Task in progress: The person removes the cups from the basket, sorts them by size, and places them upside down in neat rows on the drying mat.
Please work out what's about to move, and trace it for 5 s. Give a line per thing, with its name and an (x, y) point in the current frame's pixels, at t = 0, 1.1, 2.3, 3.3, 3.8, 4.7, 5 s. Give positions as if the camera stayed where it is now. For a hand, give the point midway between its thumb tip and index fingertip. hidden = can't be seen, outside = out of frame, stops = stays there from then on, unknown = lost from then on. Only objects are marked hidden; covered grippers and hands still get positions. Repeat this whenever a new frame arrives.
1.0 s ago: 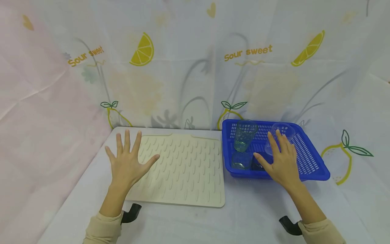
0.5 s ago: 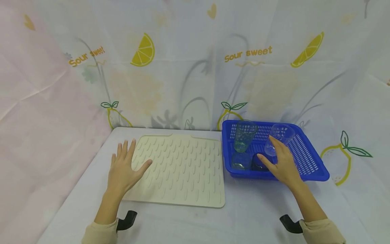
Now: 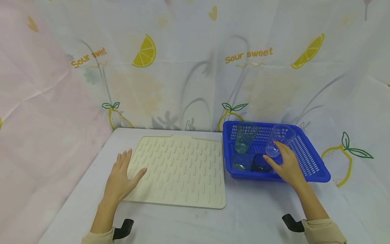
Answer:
short smoky gray glass: (261, 163) (261, 163) (261, 163) (262, 163) (263, 161) (266, 153) (267, 150)
left hand: (133, 160) (112, 185) (121, 193) stops
right hand: (266, 150) (275, 152) (267, 159) (258, 164) (259, 162) (266, 150) (266, 147)

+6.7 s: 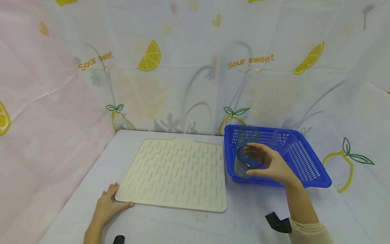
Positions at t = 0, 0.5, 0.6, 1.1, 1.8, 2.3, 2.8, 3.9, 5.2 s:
short smoky gray glass: (249, 159) (243, 161) (242, 161) (238, 162) (233, 163) (231, 164) (230, 164) (223, 164) (219, 161)
left hand: (122, 195) (120, 193) (121, 191) (135, 177) (164, 168) (186, 165) (203, 162) (217, 163) (215, 160)
right hand: (246, 160) (240, 160) (238, 160) (234, 160) (229, 161) (226, 162) (226, 162) (221, 163) (220, 169)

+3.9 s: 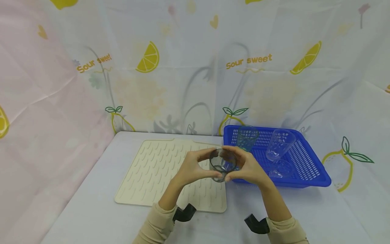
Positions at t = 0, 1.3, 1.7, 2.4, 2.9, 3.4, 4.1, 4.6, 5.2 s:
short smoky gray glass: (222, 164) (218, 162) (218, 161) (222, 161) (226, 160) (226, 160) (227, 157) (225, 155) (219, 153)
left hand: (216, 163) (214, 160) (214, 158) (212, 161) (212, 164) (212, 166) (170, 179) (123, 193) (119, 198)
right hand: (220, 163) (219, 169) (216, 171) (225, 167) (230, 159) (229, 158) (231, 154) (231, 152) (224, 149)

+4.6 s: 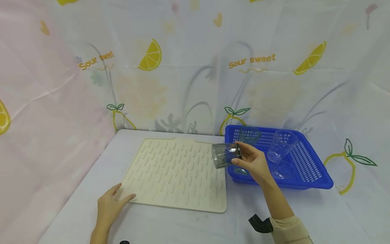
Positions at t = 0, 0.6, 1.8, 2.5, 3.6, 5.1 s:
short smoky gray glass: (226, 155) (220, 153) (195, 143) (179, 142) (158, 145) (156, 148)
left hand: (123, 191) (119, 196) stops
right hand: (232, 152) (226, 149) (198, 138) (180, 137) (155, 140) (154, 144)

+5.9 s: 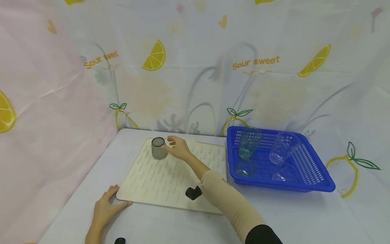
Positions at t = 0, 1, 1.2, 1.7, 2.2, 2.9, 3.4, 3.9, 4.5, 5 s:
right hand: (161, 142) (191, 152) (200, 153) (218, 158) (237, 162) (250, 165) (253, 163) (250, 166) (245, 168) (241, 167)

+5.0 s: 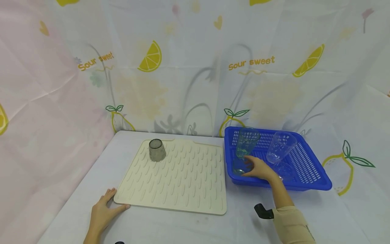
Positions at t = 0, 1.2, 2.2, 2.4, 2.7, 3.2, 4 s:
short pale green glass: (243, 167) (244, 162) (244, 159) (244, 159) (240, 159) (233, 159) (224, 160)
left hand: (117, 199) (118, 199) (144, 175) (151, 171) (159, 166) (173, 159) (197, 161)
right hand: (239, 167) (240, 160) (239, 157) (239, 156) (236, 155) (227, 157) (219, 158)

